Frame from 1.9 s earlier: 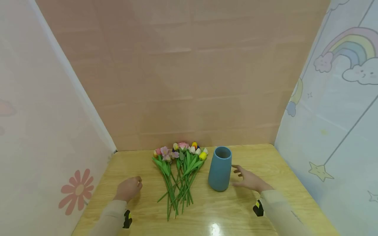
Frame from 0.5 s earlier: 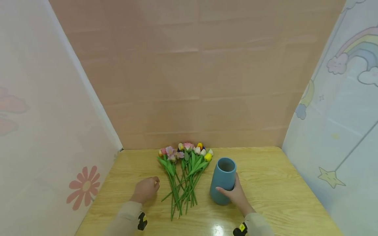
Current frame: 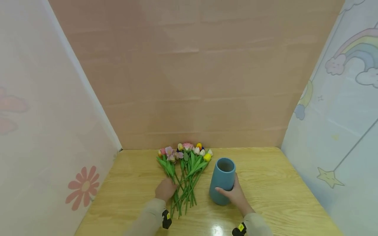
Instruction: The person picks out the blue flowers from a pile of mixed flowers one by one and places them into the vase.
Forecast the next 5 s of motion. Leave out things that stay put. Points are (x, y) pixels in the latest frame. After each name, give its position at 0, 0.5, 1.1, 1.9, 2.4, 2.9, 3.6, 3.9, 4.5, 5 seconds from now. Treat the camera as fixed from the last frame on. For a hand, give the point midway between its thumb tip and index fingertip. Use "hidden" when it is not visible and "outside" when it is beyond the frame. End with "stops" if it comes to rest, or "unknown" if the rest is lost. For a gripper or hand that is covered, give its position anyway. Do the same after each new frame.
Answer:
pink tulip: (171, 176) (171, 176) (162, 158) (139, 176) (140, 180) stops
pale pink tulip: hidden hidden hidden hidden hidden (168, 179) (167, 179) (165, 177) (159, 160) (134, 163)
left hand: (177, 191) (179, 191) (169, 171) (137, 186) (138, 192) (164, 179) (172, 192) (170, 189) (161, 174) (136, 177)

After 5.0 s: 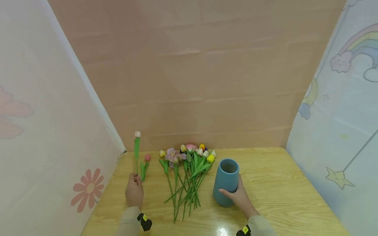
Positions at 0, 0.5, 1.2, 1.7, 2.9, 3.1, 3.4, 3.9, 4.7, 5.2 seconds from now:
pale pink tulip: (136, 165) (137, 179) (145, 179) stops
lilac lily: (176, 171) (176, 171) (176, 171) (175, 171) (159, 157) (145, 159) (143, 172) stops
left hand: (139, 178) (135, 194) (168, 180) (182, 190) (159, 170) (147, 172) (141, 185) (141, 189) (185, 195) (184, 184)

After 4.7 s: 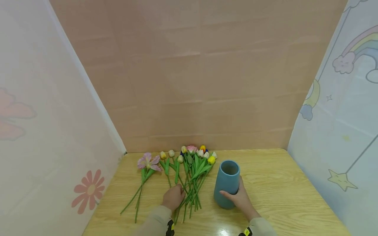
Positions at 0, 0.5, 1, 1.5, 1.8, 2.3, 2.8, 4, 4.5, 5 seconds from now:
pink rose: (188, 168) (187, 167) (164, 152) (142, 164) (143, 170) (142, 174) (135, 180) stops
yellow tulip: (195, 176) (195, 176) (195, 176) (195, 176) (195, 176) (195, 176) (195, 176) (195, 175) (190, 166) (166, 155)
left hand: (185, 197) (185, 186) (166, 175) (143, 185) (141, 192) (143, 192) (171, 190) (185, 191) (185, 183) (166, 175)

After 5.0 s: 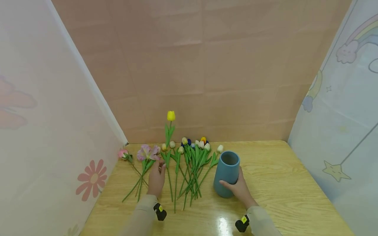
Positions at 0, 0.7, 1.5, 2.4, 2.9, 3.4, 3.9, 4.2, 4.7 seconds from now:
yellow tulip: (167, 146) (144, 167) stops
cream tulip: (177, 175) (177, 175) (177, 175) (178, 175) (171, 172) (148, 159) (142, 171) stops
left hand: (167, 165) (142, 183) (154, 175) (177, 186) (170, 179) (149, 170) (141, 181) (142, 183) (153, 173)

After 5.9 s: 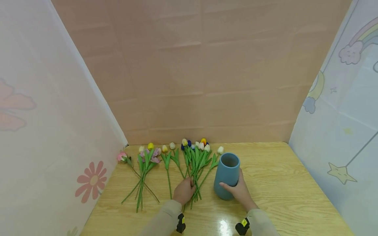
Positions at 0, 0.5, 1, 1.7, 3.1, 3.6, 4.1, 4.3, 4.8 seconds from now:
white tulip: (194, 169) (192, 169) (185, 166) (154, 170) (158, 170) stops
cream tulip: (188, 167) (188, 167) (188, 167) (188, 167) (188, 167) (187, 169) (183, 171) (181, 171) (168, 162)
left hand: (197, 190) (192, 185) (183, 177) (155, 179) (196, 183) (199, 189) (191, 182) (186, 178) (171, 170)

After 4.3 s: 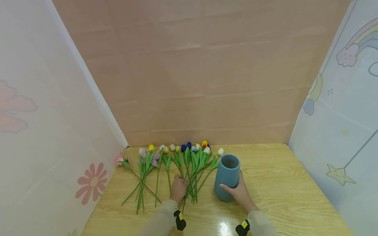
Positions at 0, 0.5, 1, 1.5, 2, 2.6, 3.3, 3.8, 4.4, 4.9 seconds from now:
cream tulip: (182, 172) (169, 163) (149, 168) (155, 171) stops
white tulip: (196, 171) (196, 171) (196, 171) (196, 171) (196, 171) (195, 172) (189, 168) (157, 158) (146, 170) (148, 170)
left hand: (187, 180) (172, 171) (155, 179) (154, 183) (179, 178) (191, 191) (185, 177) (159, 171) (146, 186) (160, 180)

